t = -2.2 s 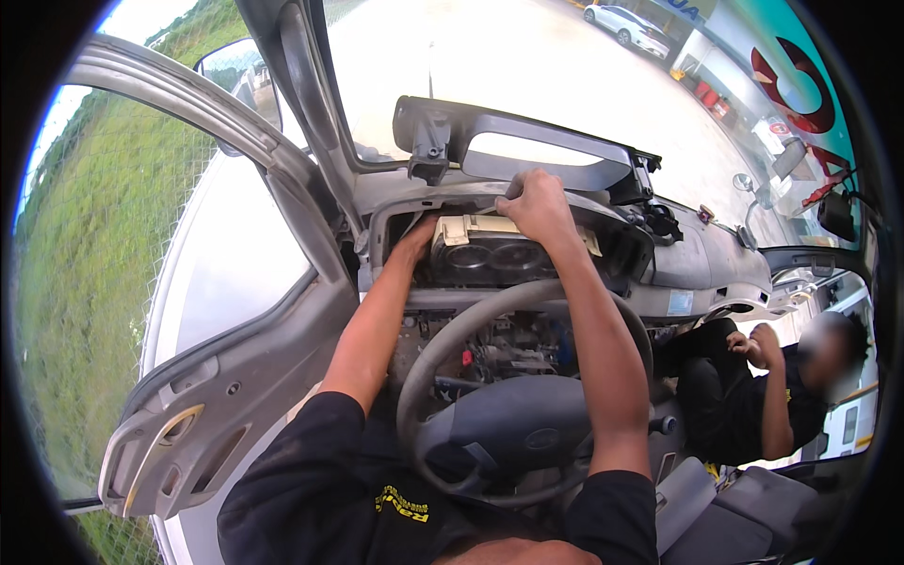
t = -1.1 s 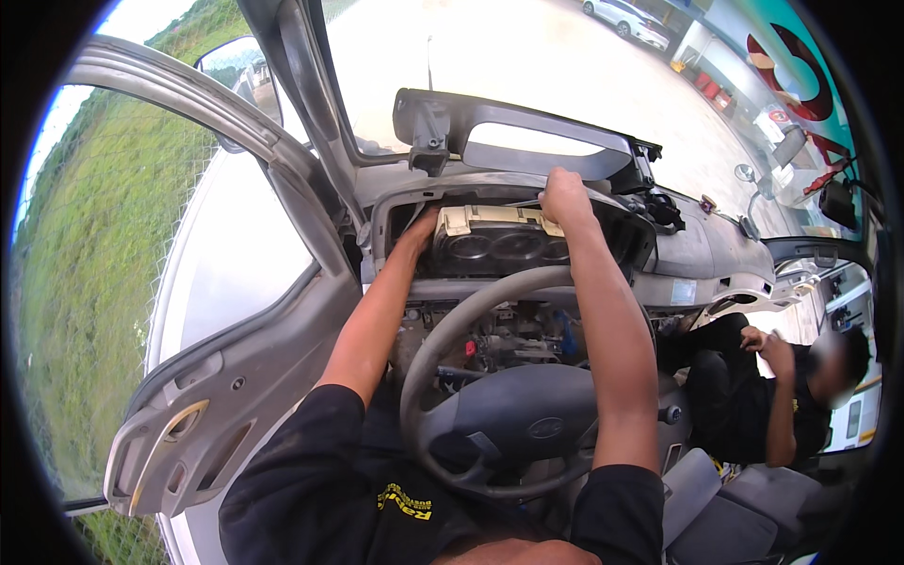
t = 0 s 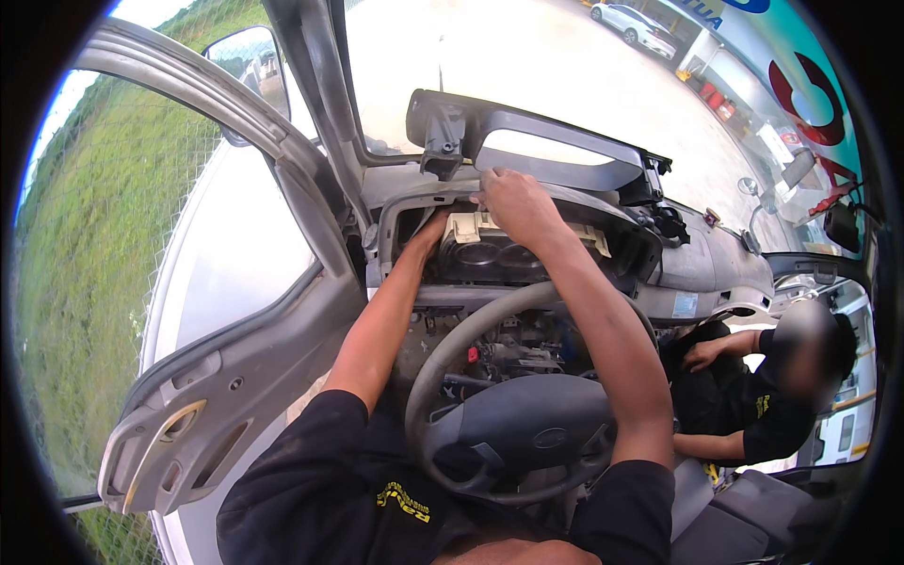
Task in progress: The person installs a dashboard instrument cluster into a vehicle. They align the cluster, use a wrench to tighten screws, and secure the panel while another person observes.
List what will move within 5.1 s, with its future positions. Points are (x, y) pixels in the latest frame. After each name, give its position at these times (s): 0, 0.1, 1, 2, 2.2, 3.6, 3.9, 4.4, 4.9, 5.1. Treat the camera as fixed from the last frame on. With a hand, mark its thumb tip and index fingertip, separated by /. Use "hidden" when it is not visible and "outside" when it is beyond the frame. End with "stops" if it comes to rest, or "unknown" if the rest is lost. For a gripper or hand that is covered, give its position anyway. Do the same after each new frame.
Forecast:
metal wrench: (477, 196) (461, 188) (509, 203) (538, 187) (532, 187) (534, 208) (544, 209) (519, 204) (454, 191) (475, 197)
right hand: (475, 196)/(492, 191) (461, 199)/(468, 190) (518, 189)/(534, 190) (564, 158)/(575, 165) (559, 162)/(569, 169) (549, 200)/(552, 206) (556, 202)/(565, 204) (528, 196)/(542, 201) (447, 197)/(464, 187) (475, 187)/(492, 182)

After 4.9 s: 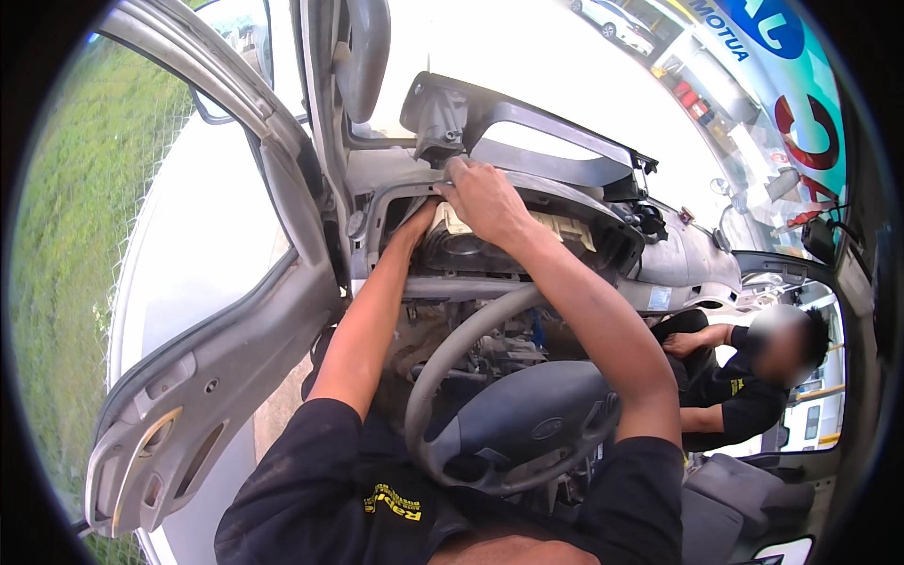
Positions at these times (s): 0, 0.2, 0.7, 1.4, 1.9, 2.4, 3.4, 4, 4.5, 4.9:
metal wrench: (448, 181) (470, 188) (492, 177) (490, 186) (510, 195) (514, 197) (528, 201) (515, 199) (475, 184) (451, 183)
right hand: (441, 186)/(458, 177) (472, 178)/(488, 173) (491, 183)/(508, 186) (500, 195)/(503, 184) (526, 193)/(527, 187) (525, 190)/(531, 190) (535, 200)/(547, 193) (526, 195)/(540, 198) (469, 189)/(484, 185) (461, 177)/(462, 178)

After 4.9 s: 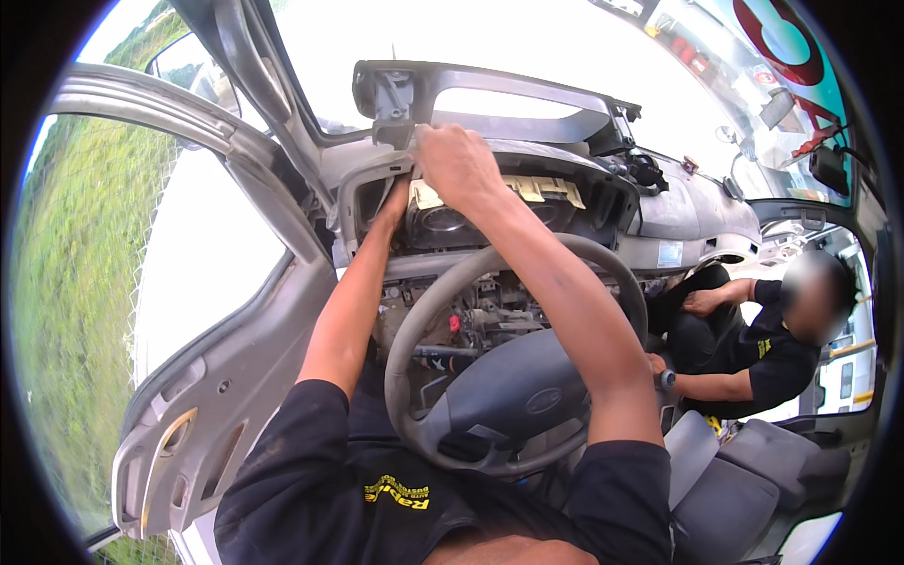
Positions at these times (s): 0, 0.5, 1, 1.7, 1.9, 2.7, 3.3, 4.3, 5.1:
metal wrench: (417, 160) (463, 160) (494, 149) (495, 157) (489, 162) (497, 169) (459, 159) (471, 168) (492, 170)
right hand: (424, 152)/(427, 153) (484, 142)/(499, 140) (517, 122)/(537, 129) (491, 153)/(507, 146) (495, 145)/(511, 148) (505, 157)/(523, 155) (451, 161)/(470, 157) (484, 162)/(501, 153) (508, 162)/(518, 161)

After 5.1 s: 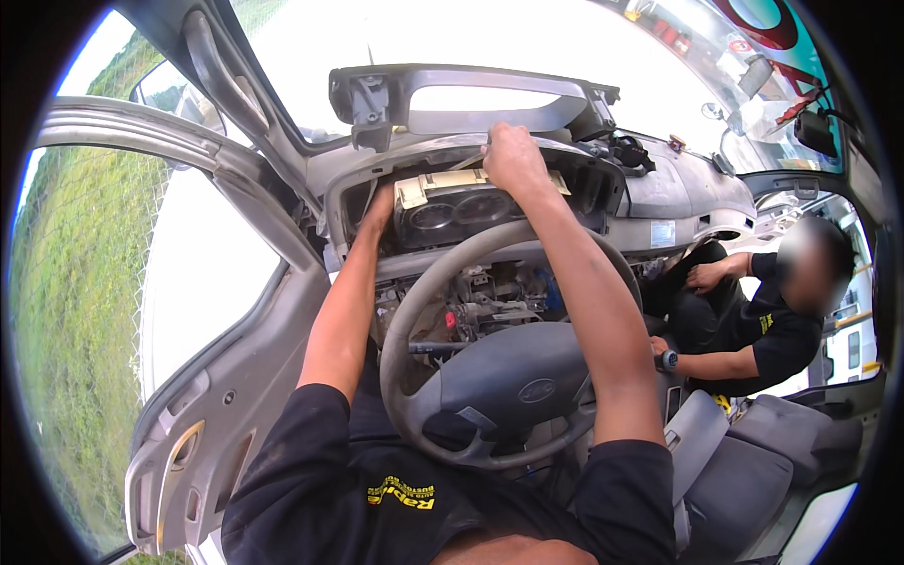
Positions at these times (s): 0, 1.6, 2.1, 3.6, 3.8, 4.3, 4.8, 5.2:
metal wrench: (470, 160) (430, 163) (444, 152) (501, 163) (470, 154) (421, 156) stops
left hand: (397, 170)/(400, 167) (401, 162)/(395, 156) (387, 160)/(376, 153) (421, 169)/(417, 168) (394, 163)/(391, 159) (409, 161)/(407, 153) (398, 160)/(392, 151) (391, 164)/(385, 156)
right hand: (486, 150)/(496, 148) (440, 151)/(448, 150) (456, 138)/(474, 134) (517, 152)/(528, 160) (483, 146)/(494, 148) (425, 159)/(432, 155) (422, 141)/(441, 140) (436, 137)/(454, 138)

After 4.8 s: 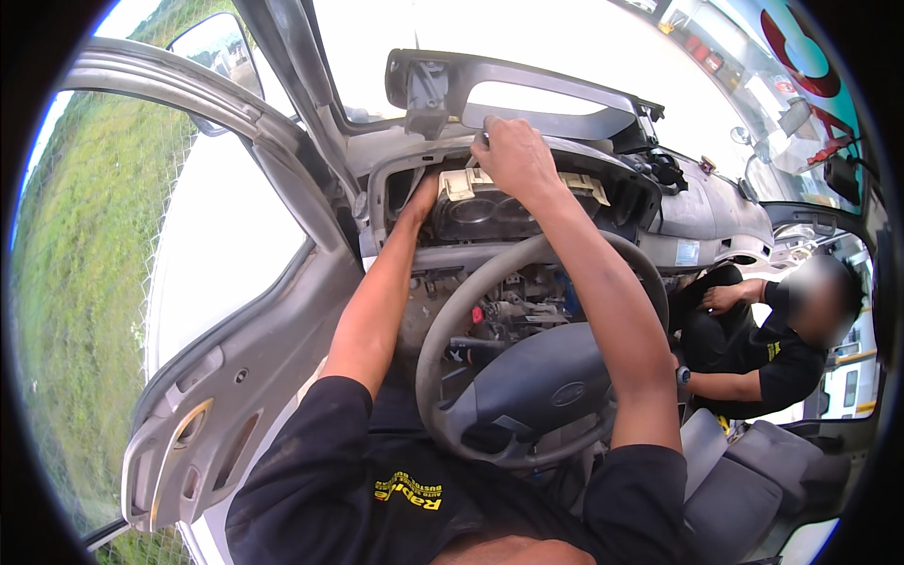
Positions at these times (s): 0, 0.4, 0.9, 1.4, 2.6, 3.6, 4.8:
metal wrench: (473, 153) (480, 156) (505, 147) (540, 149) (543, 164) (512, 162) (490, 156)
left hand: (442, 155)/(434, 145) (432, 159)/(426, 150) (447, 163)/(446, 159) (436, 160)/(430, 154) (450, 172)/(446, 166) (445, 160)/(436, 150) (424, 161)/(421, 156)
right hand: (478, 141)/(496, 142) (493, 139)/(510, 143) (531, 117)/(545, 120) (575, 123)/(579, 131) (560, 156)/(559, 168) (520, 148)/(533, 159) (504, 144)/(512, 148)

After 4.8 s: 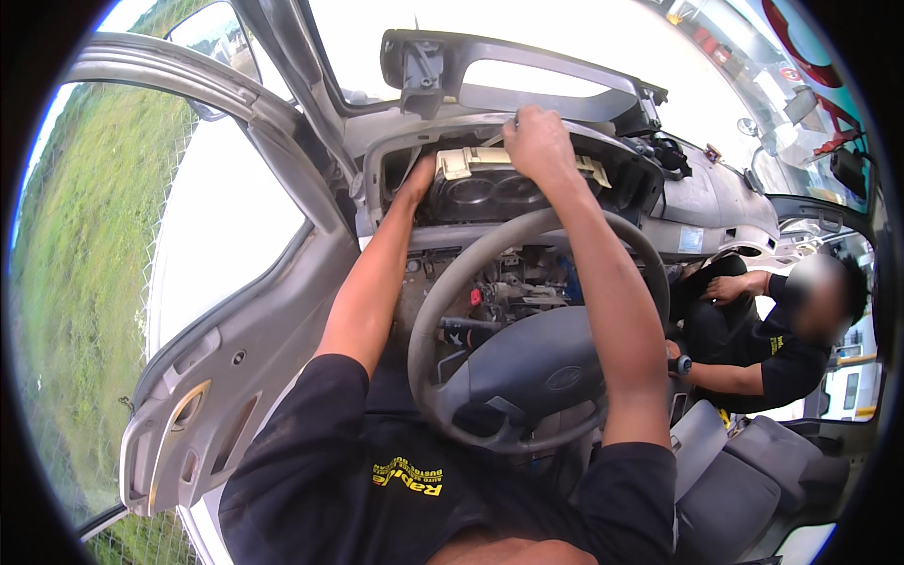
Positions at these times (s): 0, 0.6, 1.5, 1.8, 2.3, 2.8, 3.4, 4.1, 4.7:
metal wrench: (497, 138) (540, 146) (455, 127) (480, 141) (498, 144) (524, 143) (541, 148) (465, 138) (484, 138)
left hand: (433, 144)/(431, 139) (448, 144)/(447, 138) (447, 138)/(447, 130) (446, 141)/(443, 135) (446, 142)/(443, 138) (454, 146)/(450, 139) (449, 148)/(446, 144) stops
right hand: (510, 126)/(519, 131) (553, 136)/(558, 140) (466, 131)/(466, 132) (489, 128)/(499, 131) (505, 134)/(527, 135) (539, 137)/(551, 138) (553, 139)/(560, 143) (459, 141)/(472, 138) (492, 126)/(506, 129)

